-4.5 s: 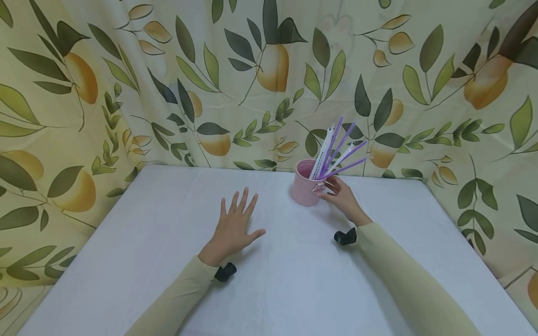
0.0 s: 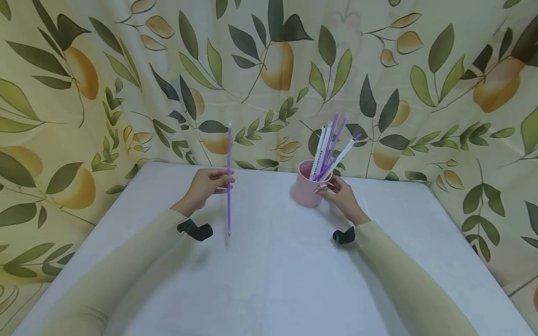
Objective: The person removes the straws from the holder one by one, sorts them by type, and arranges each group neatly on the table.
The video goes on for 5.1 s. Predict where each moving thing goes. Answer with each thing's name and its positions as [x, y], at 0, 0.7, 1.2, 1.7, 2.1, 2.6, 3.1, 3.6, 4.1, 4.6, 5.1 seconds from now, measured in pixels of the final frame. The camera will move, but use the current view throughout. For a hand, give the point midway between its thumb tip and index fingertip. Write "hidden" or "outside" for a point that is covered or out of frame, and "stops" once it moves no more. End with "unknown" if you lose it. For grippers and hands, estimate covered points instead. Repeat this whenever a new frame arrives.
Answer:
purple straw: [230, 180] [183, 199] [181, 205] [187, 208] [188, 209] [189, 209] [187, 209] stops
left hand: [241, 175] [197, 191] [194, 198] [199, 202] [201, 204] [201, 204] [200, 204] [198, 202] [193, 198] [202, 181] [220, 172]

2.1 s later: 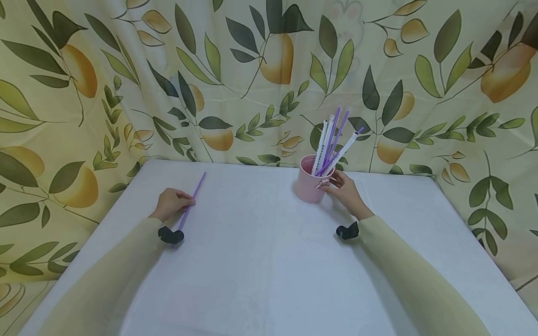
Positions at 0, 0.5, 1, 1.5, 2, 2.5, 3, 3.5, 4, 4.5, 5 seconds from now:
left hand: [203, 201] [203, 201] [202, 201] [199, 199] [195, 195] [203, 179] [221, 169] [248, 160] [278, 154] [309, 150] [335, 151]

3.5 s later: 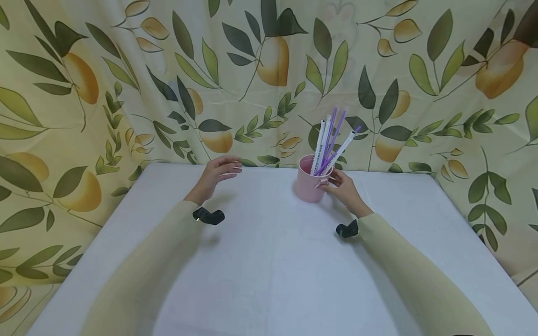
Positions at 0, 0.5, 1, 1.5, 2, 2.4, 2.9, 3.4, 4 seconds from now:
purple straw: [338, 153] [338, 153] [338, 153] [338, 153] [338, 155] [339, 155] [336, 152] [329, 146] [321, 131]
left hand: [247, 161] [277, 155] [307, 150] [332, 150] [340, 158] [341, 161] [340, 162] [337, 152] [334, 135]

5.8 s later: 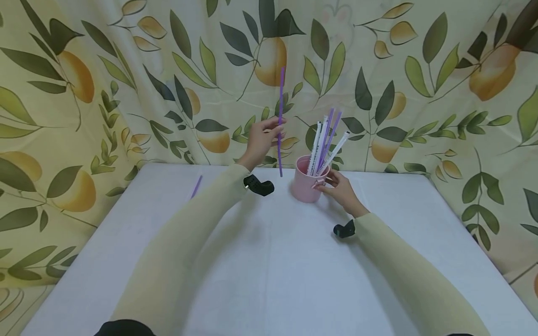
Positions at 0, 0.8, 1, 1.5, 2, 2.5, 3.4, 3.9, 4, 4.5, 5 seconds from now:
purple straw: [280, 122] [251, 142] [246, 147] [235, 160] [217, 175] [197, 183] [172, 200] [176, 206] stops
left hand: [294, 123] [265, 141] [259, 145] [248, 157] [230, 170] [209, 175] [186, 193] [188, 200] stops

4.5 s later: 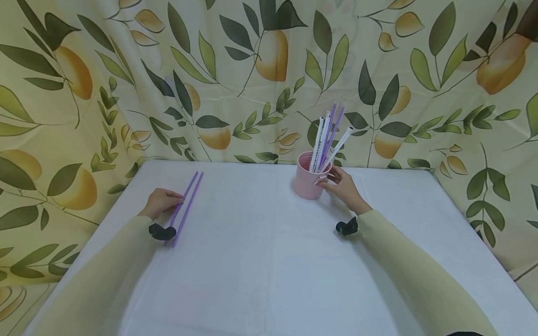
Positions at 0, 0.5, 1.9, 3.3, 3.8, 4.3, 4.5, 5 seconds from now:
left hand: [192, 199] [191, 199] [202, 172] [254, 162] [267, 159] [284, 156] [290, 154] [308, 149]

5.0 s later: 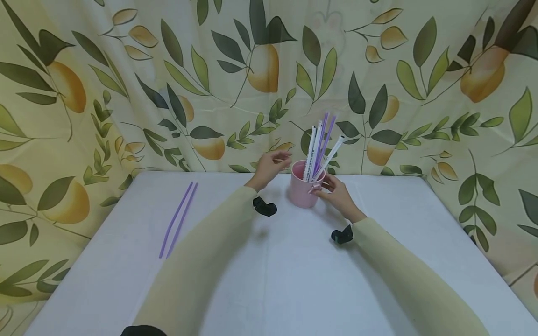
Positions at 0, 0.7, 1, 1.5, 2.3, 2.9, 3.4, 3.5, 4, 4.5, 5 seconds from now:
white paper-wrapped straw: [328, 160] [328, 160] [328, 160] [331, 163] [327, 162] [317, 152] [311, 142] [309, 139] [303, 134] [294, 130] [287, 134]
left hand: [301, 157] [328, 159] [332, 160] [336, 166] [334, 166] [327, 153] [321, 143] [320, 141] [314, 134] [306, 125] [299, 129]

